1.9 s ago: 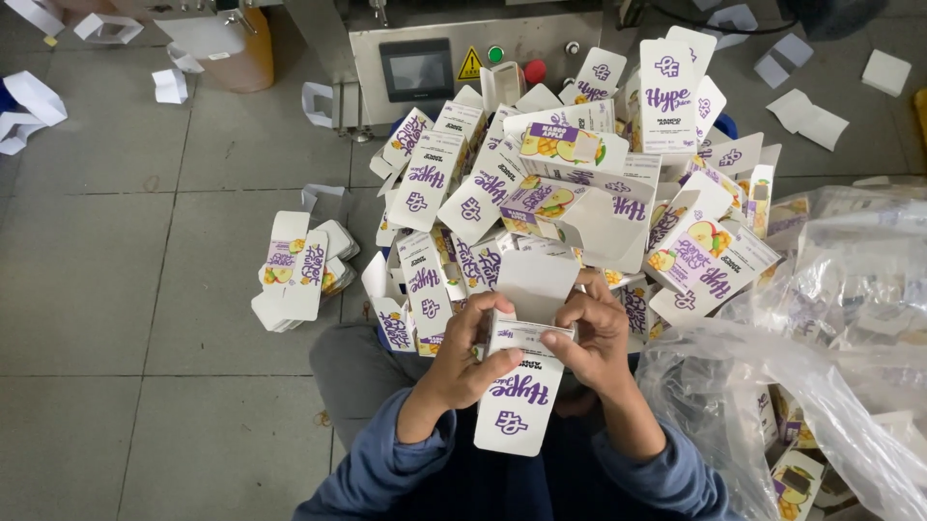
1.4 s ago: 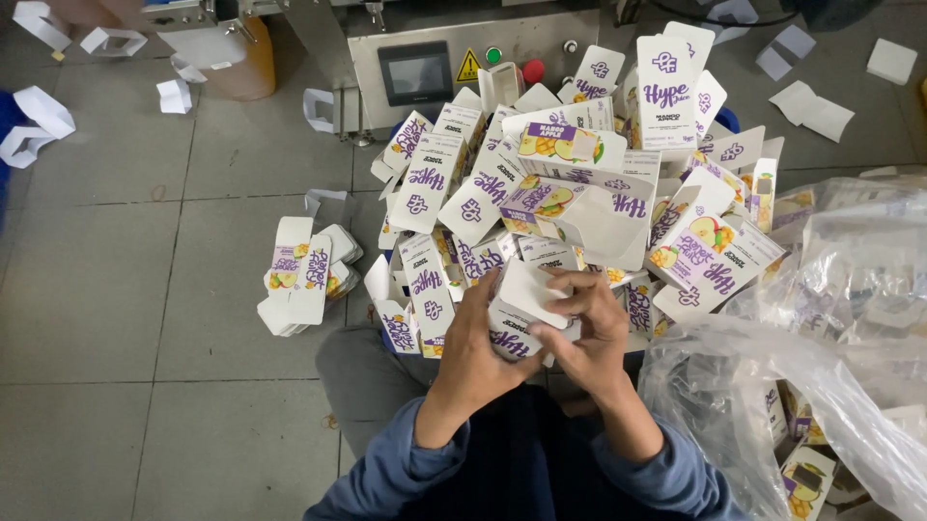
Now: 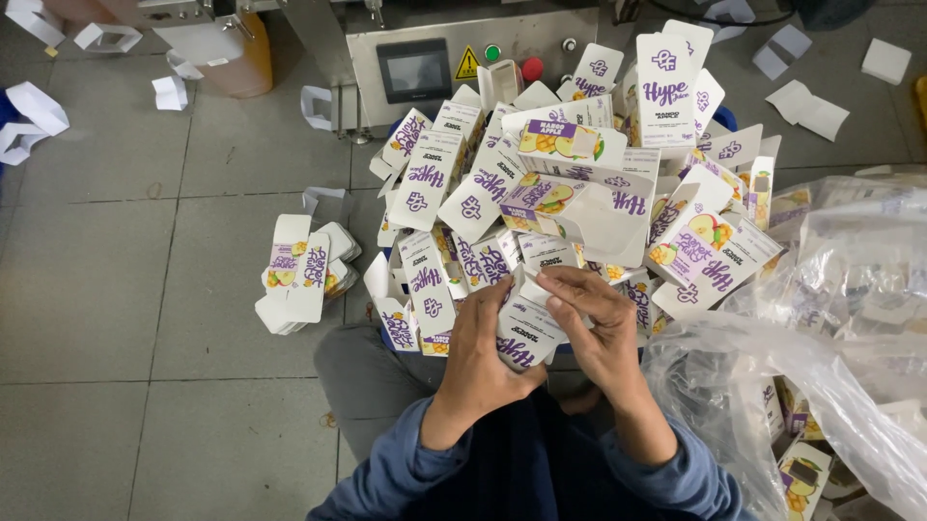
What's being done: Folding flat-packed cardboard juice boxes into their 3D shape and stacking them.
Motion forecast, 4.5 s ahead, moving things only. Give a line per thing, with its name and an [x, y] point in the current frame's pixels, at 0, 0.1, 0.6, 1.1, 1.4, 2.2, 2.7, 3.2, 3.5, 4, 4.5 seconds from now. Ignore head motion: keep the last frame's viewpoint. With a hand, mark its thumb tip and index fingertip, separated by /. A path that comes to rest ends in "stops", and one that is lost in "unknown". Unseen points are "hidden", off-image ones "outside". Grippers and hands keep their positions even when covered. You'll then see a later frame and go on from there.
white and purple Hype juice box: [527, 327] [527, 327] [526, 321] [533, 337] [531, 330] [402, 140] [448, 125] [445, 135] stops
white and purple Hype juice box: [298, 268] [298, 268] [298, 268] [298, 268] [298, 268] [298, 268] [298, 268] [298, 268] [261, 244] [262, 255] [183, 243]
left hand: [538, 359]/[510, 276] [538, 359]/[509, 275] [535, 360]/[506, 270] [543, 376]/[518, 285] [540, 376]/[510, 285] [410, 129]/[391, 98] [446, 89]/[440, 123] [284, 169]/[273, 169] [328, 265]/[268, 249] [316, 292]/[258, 264] [311, 291]/[290, 255]
right hand: [549, 300]/[539, 279] [549, 300]/[538, 278] [529, 326]/[524, 284] [530, 333]/[524, 294] [559, 351]/[555, 308] [594, 348]/[610, 303] [587, 353]/[592, 323] [568, 360]/[580, 365] [537, 371]/[542, 371] [519, 374]/[514, 356] [514, 366]/[509, 347]

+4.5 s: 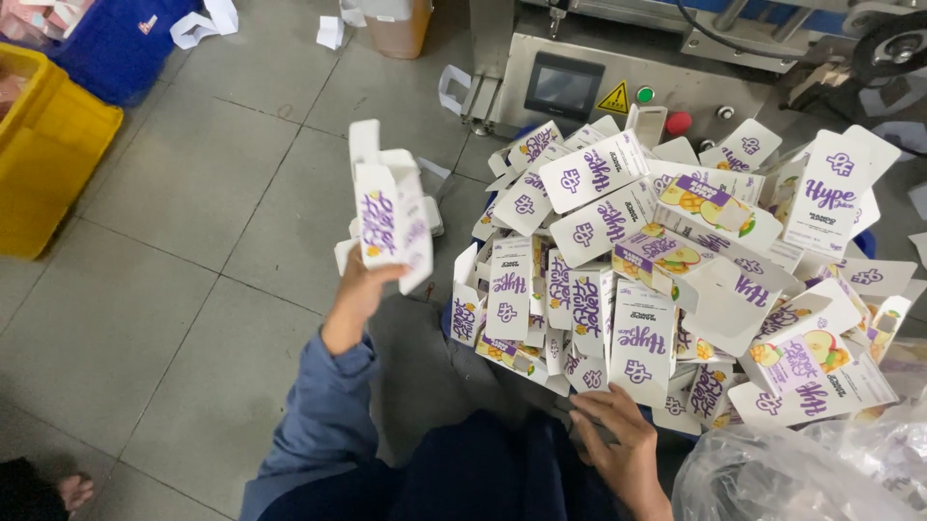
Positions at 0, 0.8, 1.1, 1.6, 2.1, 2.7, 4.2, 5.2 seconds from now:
white and purple Hype juice box: [388, 211] [636, 340] [623, 344] [637, 357] [629, 395] [626, 398] [633, 381] [630, 378]
left hand: [404, 273]/[397, 234] [606, 392]/[592, 325] [580, 346]/[573, 293] [594, 364]/[566, 284] [620, 392]/[621, 357] [618, 396]/[605, 370] [624, 419]/[619, 320] [617, 418]/[612, 316]
right hand: [574, 420]/[575, 399] [576, 375]/[672, 315] [583, 400]/[650, 330] [637, 380]/[678, 327] [629, 388]/[641, 371] [625, 389]/[718, 325] [640, 365]/[644, 346] [653, 364]/[636, 337]

